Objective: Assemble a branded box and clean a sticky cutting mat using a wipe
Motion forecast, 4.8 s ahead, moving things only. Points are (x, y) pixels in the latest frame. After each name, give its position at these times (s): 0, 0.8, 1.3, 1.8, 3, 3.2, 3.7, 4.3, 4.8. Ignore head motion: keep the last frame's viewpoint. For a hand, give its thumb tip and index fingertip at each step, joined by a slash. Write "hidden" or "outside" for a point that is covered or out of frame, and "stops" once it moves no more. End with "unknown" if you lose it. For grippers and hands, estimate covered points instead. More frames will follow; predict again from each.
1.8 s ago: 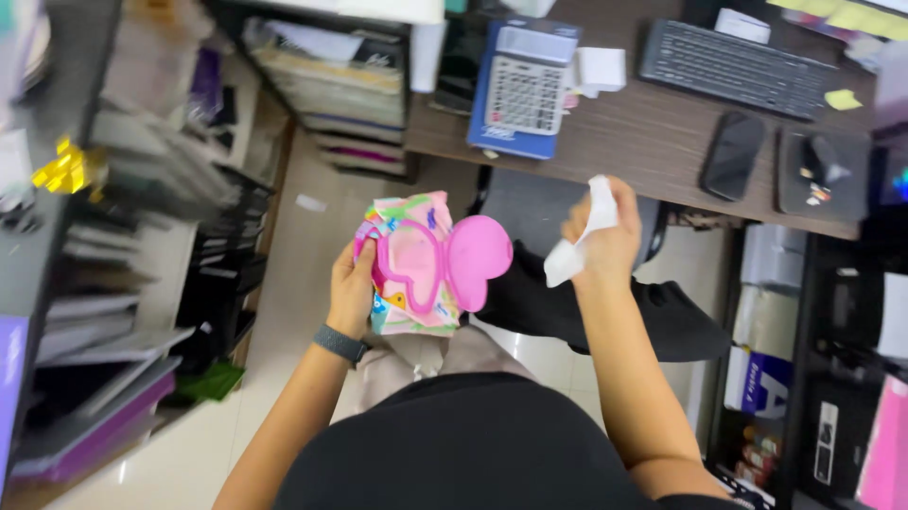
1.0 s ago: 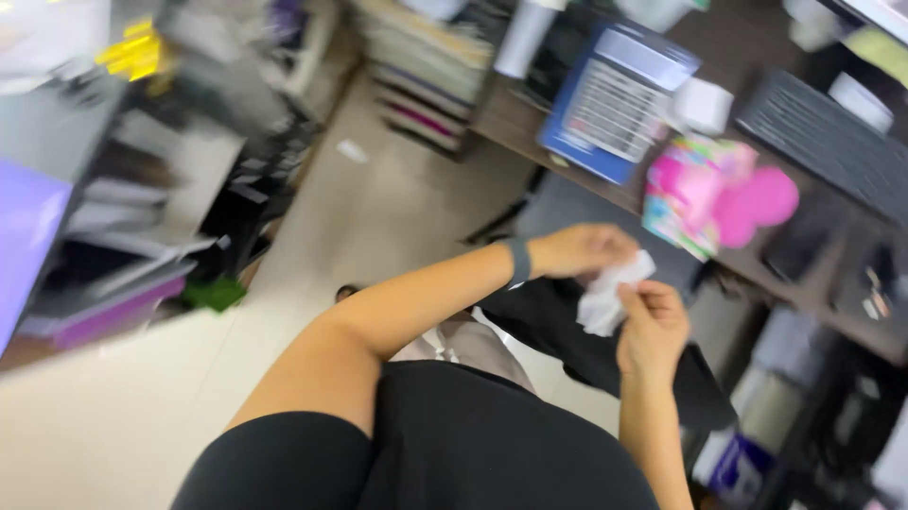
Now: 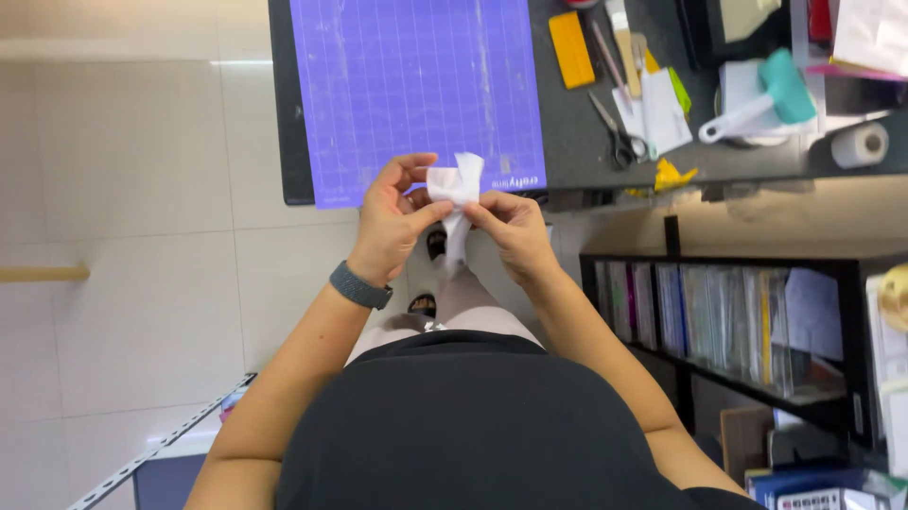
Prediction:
white wet wipe: (457, 195) (465, 71) (505, 66) (497, 58) (498, 163) (500, 47) (496, 27) outside (490, 61)
purple gridded cutting mat: (416, 82) (416, 82) (445, 82) (410, 86) (405, 102) (402, 101) (404, 97) (399, 104) (401, 105)
left hand: (450, 204)/(431, 157) (466, 92)/(458, 94) (466, 133)/(437, 57) (459, 141)/(439, 46) stops
right hand: (465, 205)/(469, 208) (465, 67)/(466, 29) (507, 50)/(508, 40) (496, 77)/(487, 68) (511, 156)/(498, 153) (513, 54)/(502, 55) (509, 33)/(499, 36) outside outside

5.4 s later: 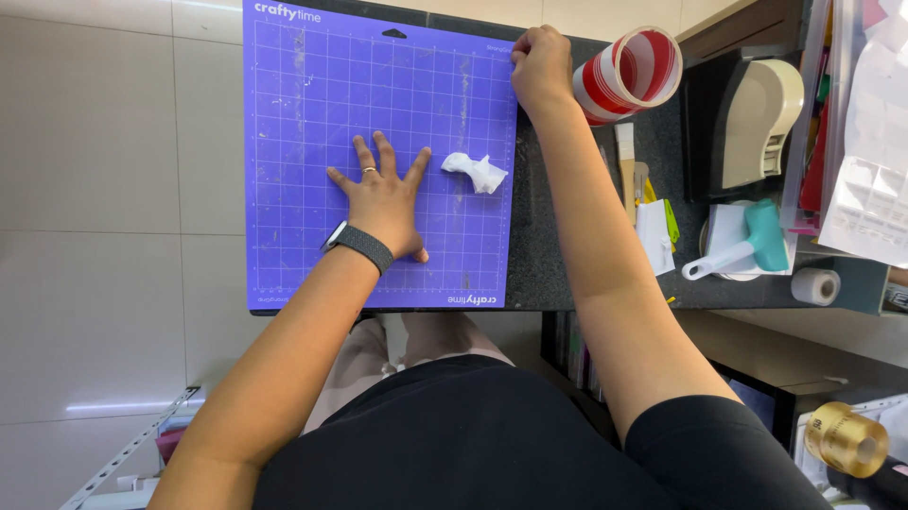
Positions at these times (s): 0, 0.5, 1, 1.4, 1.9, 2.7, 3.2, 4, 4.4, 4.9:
right hand: (520, 53)/(514, 55) (518, 60)/(511, 61) (521, 55)/(511, 58) (524, 56)/(511, 59) (520, 57)/(516, 55) (511, 63)/(513, 59) (512, 47)/(513, 52) (520, 146)/(520, 156) (622, 288)/(627, 297) (644, 287)/(655, 298)

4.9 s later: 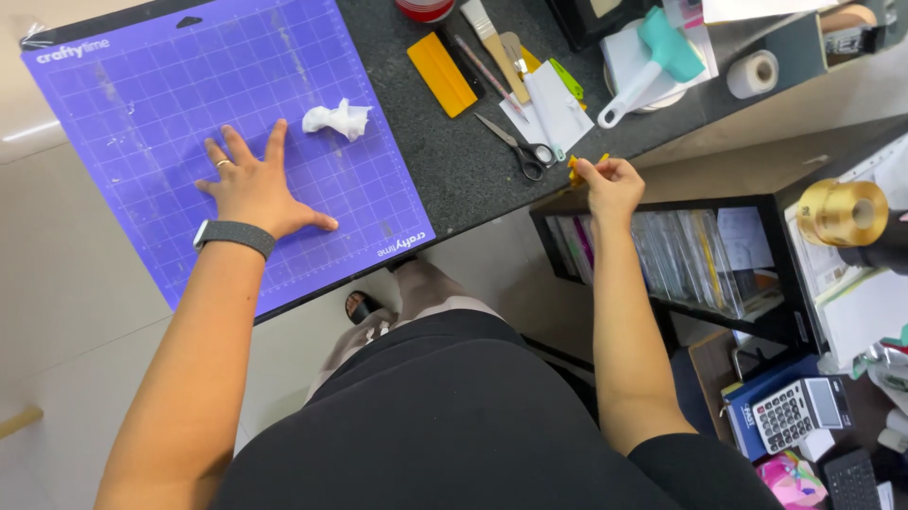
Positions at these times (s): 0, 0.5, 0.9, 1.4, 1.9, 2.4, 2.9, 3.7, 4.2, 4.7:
white wet wipe: (338, 119) (338, 119) (335, 191) (253, 8) (283, 149) (275, 50) outside (261, 148) (334, 131) (348, 224)
purple gridded cutting mat: (238, 146) (231, 145) (240, 162) (233, 147) (237, 146) (249, 153) stops
left hand: (333, 230)/(276, 124) (333, 229)/(277, 124) (335, 232)/(275, 123) (330, 230)/(252, 135) (303, 208)/(254, 144) (251, 257)/(185, 150) (250, 259)/(182, 148) (250, 259)/(186, 150) (254, 257)/(183, 147) (254, 256)/(180, 147)
right hand: (578, 157)/(594, 162) (371, 159)/(352, 146) (368, 183)/(333, 173) (280, 21)/(275, 25) (297, 157)/(295, 153) (302, 45)/(293, 51) (271, 8)/(249, 12) (296, 136)/(275, 147) (354, 156)/(333, 157) (367, 228)/(354, 228)

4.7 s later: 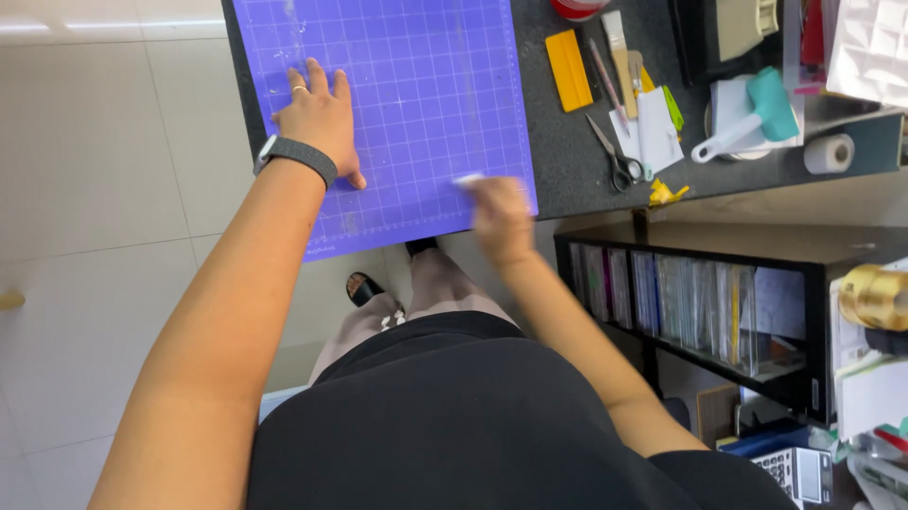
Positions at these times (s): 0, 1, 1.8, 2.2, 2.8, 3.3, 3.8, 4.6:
white wet wipe: (468, 181) (383, 52) outside outside outside (356, 32) (364, 100) (421, 125)
left hand: (366, 189)/(336, 70) (363, 188)/(339, 72) (365, 195)/(339, 71) (359, 166)/(346, 72) (362, 194)/(342, 72) stops
right hand: (478, 192)/(467, 188) (406, 54)/(391, 57) outside outside outside (388, 18)/(369, 18) (388, 85)/(378, 91) (426, 128)/(419, 110)

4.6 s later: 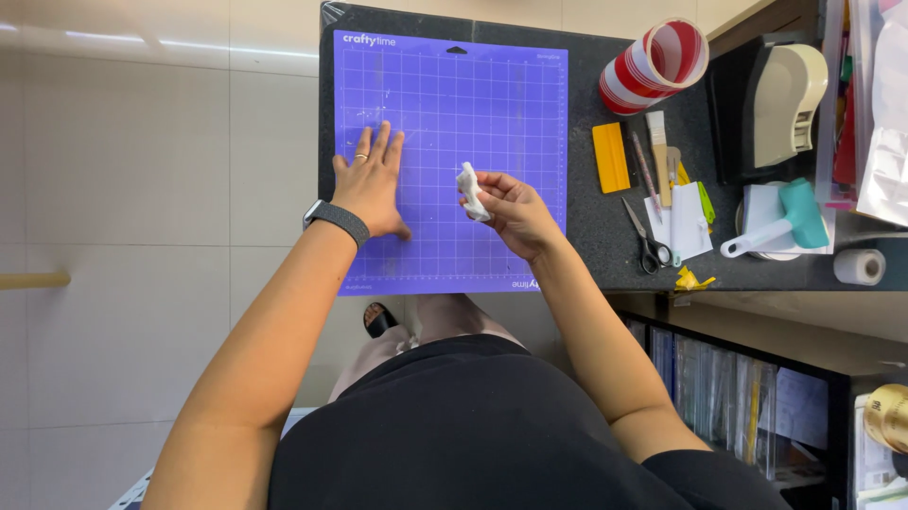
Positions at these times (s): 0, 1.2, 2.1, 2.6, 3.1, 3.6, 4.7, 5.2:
white wet wipe: (471, 191) (322, 242) (324, 246) (323, 258) (379, 231) (376, 203) (357, 202) (340, 185)
left hand: (408, 241)/(401, 139) (328, 247)/(320, 235) (329, 254)/(322, 246) (331, 269)/(315, 250) (348, 275)/(331, 255) (350, 287)/(333, 198) (351, 285)/(332, 188) (349, 287)/(334, 189)
right hand: (476, 195)/(472, 178) (330, 241)/(336, 241) (327, 239)/(331, 240) (327, 257)/(325, 243) (384, 222)/(383, 219) (381, 224)/(379, 221) (369, 184)/(365, 195) (361, 172)/(337, 172)

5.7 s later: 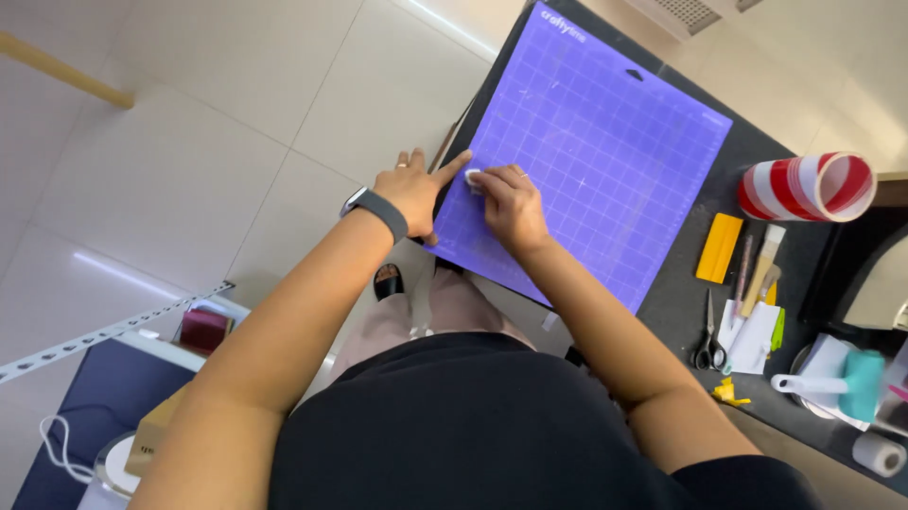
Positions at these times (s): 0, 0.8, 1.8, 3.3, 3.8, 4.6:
white wet wipe: (472, 177) (440, 225) (504, 208) (493, 137) (487, 104) (495, 183)
right hand: (489, 172)/(476, 171) (463, 211)/(447, 211) (510, 220)/(506, 214) (502, 143)/(496, 144) (508, 113)/(500, 118) (519, 191)/(508, 188)

